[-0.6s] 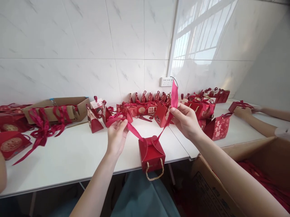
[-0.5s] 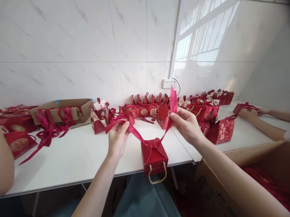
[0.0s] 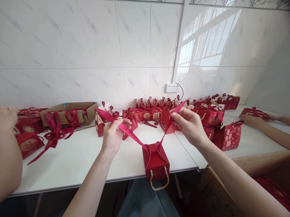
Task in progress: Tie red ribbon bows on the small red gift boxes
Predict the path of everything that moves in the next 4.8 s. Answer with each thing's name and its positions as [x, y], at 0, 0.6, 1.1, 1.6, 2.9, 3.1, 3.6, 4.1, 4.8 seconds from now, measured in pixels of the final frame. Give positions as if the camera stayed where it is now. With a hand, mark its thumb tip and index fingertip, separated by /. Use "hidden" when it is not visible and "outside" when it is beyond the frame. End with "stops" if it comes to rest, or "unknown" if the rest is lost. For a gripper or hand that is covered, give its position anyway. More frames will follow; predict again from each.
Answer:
red satin ribbon: [154, 146] [152, 125] [154, 115] [155, 113] [156, 139] [157, 140] [156, 132] [156, 128] [156, 146]
left hand: [124, 119]/[124, 123] [146, 120]/[147, 118] [150, 126]/[152, 111] [157, 119]/[157, 115] [161, 128]/[156, 128] [158, 131]/[156, 131] [156, 130]/[152, 130] [144, 126]/[142, 128] [129, 143]/[126, 146]
right hand: [172, 114]/[171, 115] [156, 113]/[159, 115] [157, 110]/[160, 111] [153, 113]/[161, 109] [156, 138]/[156, 126] [157, 134]/[156, 129] [159, 119]/[156, 121] [169, 117]/[172, 112] [196, 135]/[199, 138]

